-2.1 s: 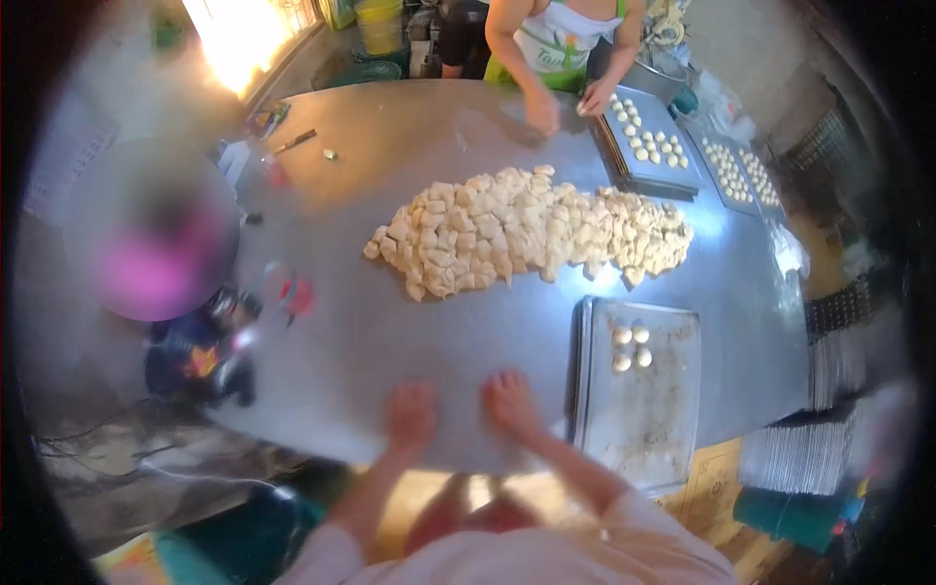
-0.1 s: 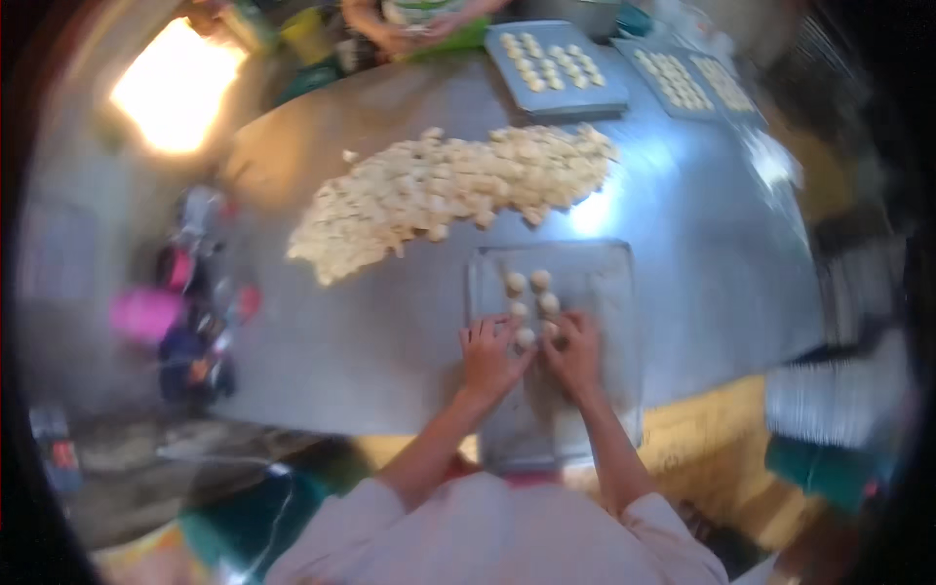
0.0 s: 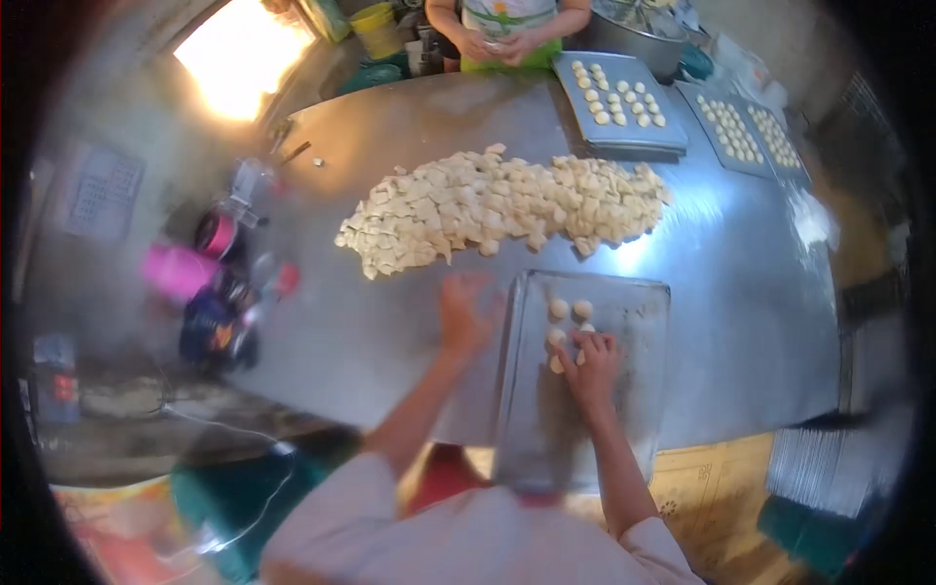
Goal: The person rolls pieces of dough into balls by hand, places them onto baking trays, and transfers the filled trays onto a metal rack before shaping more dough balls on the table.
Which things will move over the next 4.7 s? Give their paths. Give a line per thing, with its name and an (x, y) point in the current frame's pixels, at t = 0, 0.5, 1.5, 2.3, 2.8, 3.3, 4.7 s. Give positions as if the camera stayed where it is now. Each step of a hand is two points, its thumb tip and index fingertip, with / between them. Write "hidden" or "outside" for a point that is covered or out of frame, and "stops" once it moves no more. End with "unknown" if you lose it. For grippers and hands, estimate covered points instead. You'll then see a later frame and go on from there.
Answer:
dough ball: hidden (387, 350) hidden hidden (535, 389) (542, 391) (542, 391)
left hand: (500, 296)/(488, 277) (389, 345)/(388, 339) (356, 348)/(360, 345) (368, 351)/(358, 337) (526, 400)/(528, 383) (553, 348)/(545, 333) (431, 205)/(410, 198)
right hand: (568, 351)/(577, 340) (426, 246)/(432, 228) (433, 349)/(436, 342) (414, 350)/(422, 348) (550, 395)/(559, 379) (577, 354)/(588, 336) (599, 405)/(605, 398)

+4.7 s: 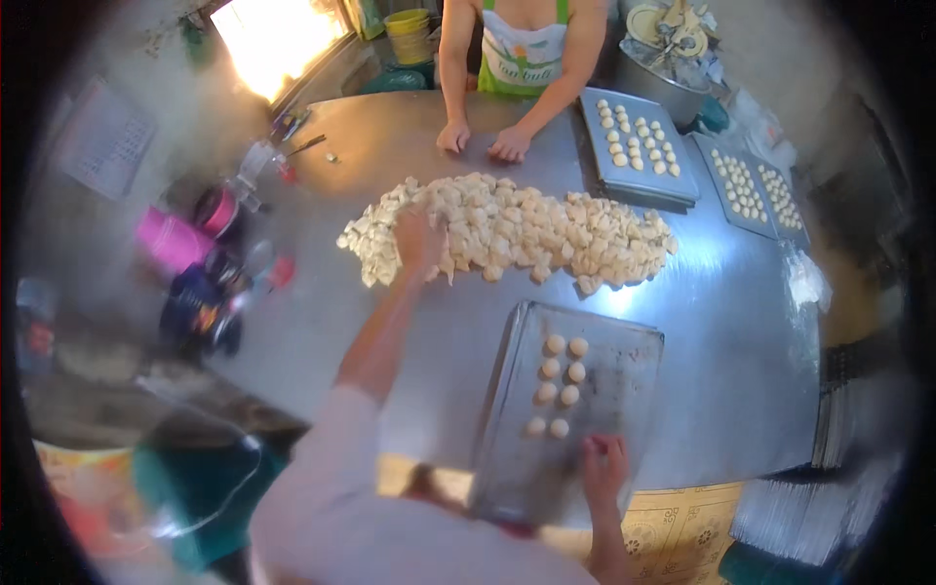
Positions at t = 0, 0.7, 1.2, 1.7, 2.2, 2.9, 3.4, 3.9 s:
left hand: (464, 224)/(446, 213) (390, 418)/(390, 418) (346, 347)/(346, 345) (357, 381)/(353, 372) (383, 383)/(378, 375) (534, 456)/(539, 440) (478, 386)/(474, 377) (416, 204)/(407, 195)
right hand: (593, 446)/(599, 440) (451, 212)/(461, 211) (476, 357)/(484, 356) (453, 392)/(455, 385) (433, 398)/(436, 392) (555, 459)/(566, 447) unknown

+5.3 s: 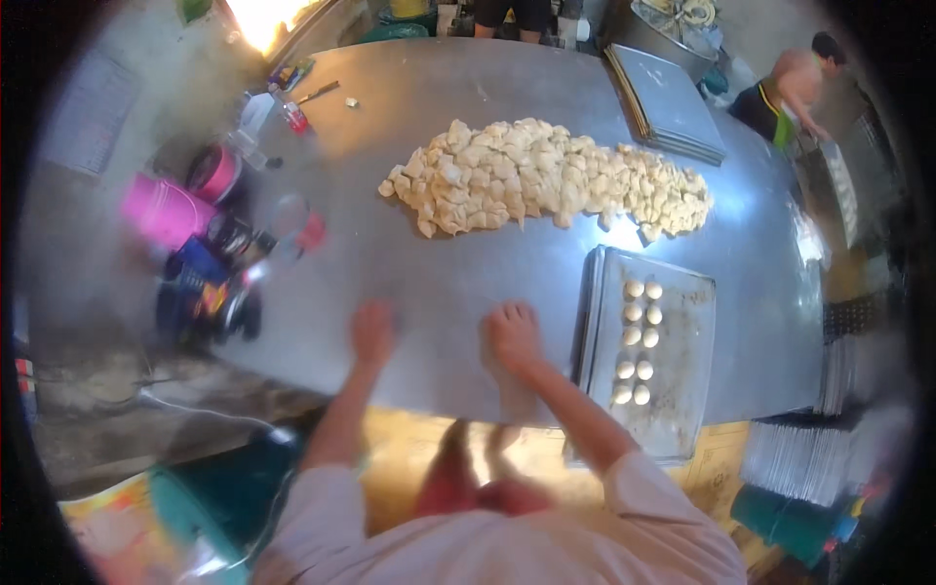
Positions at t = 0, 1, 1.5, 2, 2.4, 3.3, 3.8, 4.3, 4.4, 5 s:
dough ball: hidden hidden hidden (518, 386) (614, 413) hidden hidden hidden (617, 413) (617, 413)
dough ball: hidden hidden hidden (575, 412) (630, 411) (636, 413) stops
left hand: (392, 328)/(390, 322) (432, 339)/(430, 333) (434, 334)/(427, 328) (517, 398)/(514, 381) (606, 425)/(607, 413) (505, 381)/(488, 388) (391, 364)/(384, 360) (413, 353)/(409, 342) (431, 325)/(428, 321) (383, 342)/(382, 336)
right hand: (494, 332)/(496, 326) (497, 380)/(497, 370) (468, 367)/(469, 359) (574, 427)/(579, 411) (626, 426)/(633, 408) (486, 215)/(496, 196) (547, 272)/(545, 281) (508, 349)/(513, 344) (485, 329)/(486, 322) (514, 347)/(516, 338)

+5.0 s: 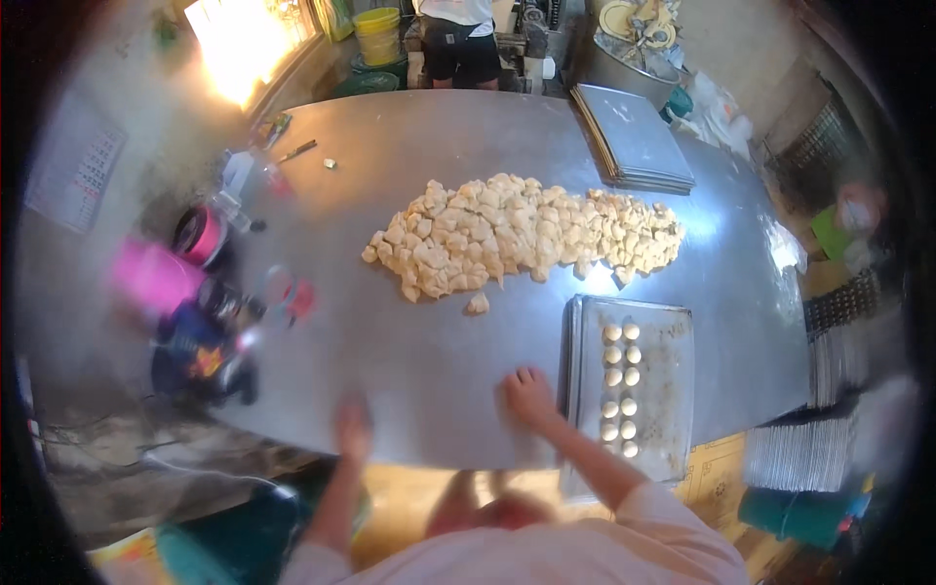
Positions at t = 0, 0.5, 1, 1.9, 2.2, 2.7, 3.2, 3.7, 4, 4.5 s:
dough ball: hidden hidden (404, 378) (596, 345) (650, 332) stops
dough ball: hidden hidden (493, 393) (667, 333) stops
dough ball: (477, 304) (477, 304) (477, 304) (465, 309) (478, 377) hidden hidden hidden hidden hidden
left hand: (374, 405)/(373, 399) (385, 411)/(380, 403) (421, 388)/(418, 371) (467, 319)/(457, 305) (476, 379)/(467, 372) (380, 408)/(374, 397) (339, 415)/(339, 406) (386, 387)/(379, 378) (375, 410)/(369, 405) (402, 399)/(400, 393)
right hand: (499, 398)/(500, 389) (477, 415)/(477, 405) (504, 400)/(500, 392) (609, 311)/(611, 298) (573, 266)/(575, 265) (528, 368)/(530, 366) (492, 384)/(499, 380) (465, 372)/(467, 367) (487, 384)/(489, 378) (465, 392)/(463, 385)

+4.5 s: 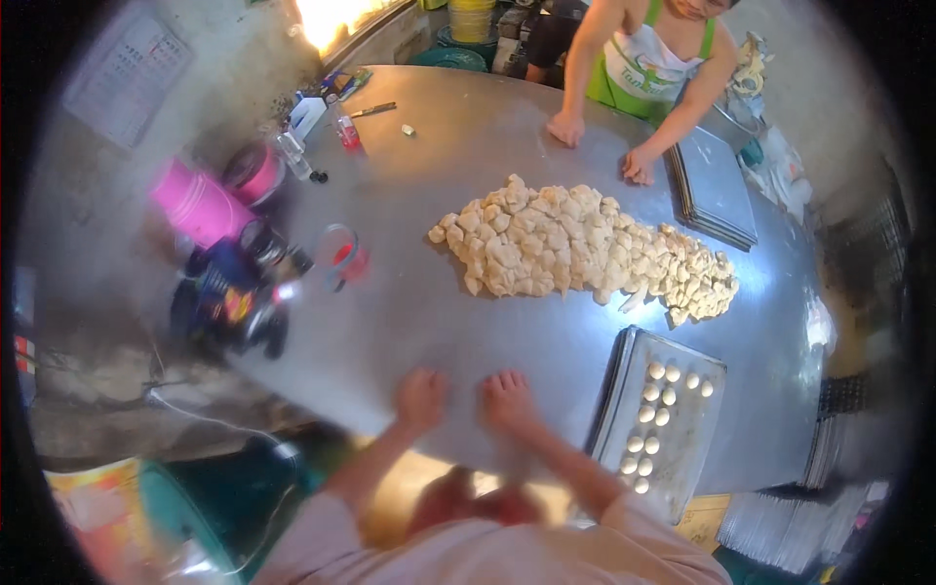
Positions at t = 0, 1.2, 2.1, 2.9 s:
left hand: (438, 383)/(437, 377) (698, 409)/(704, 397) (593, 333)/(585, 339) (394, 393)/(393, 382)
right hand: (502, 392)/(503, 384) (698, 411)/(707, 399) (682, 327)/(687, 316) (537, 377)/(540, 377)

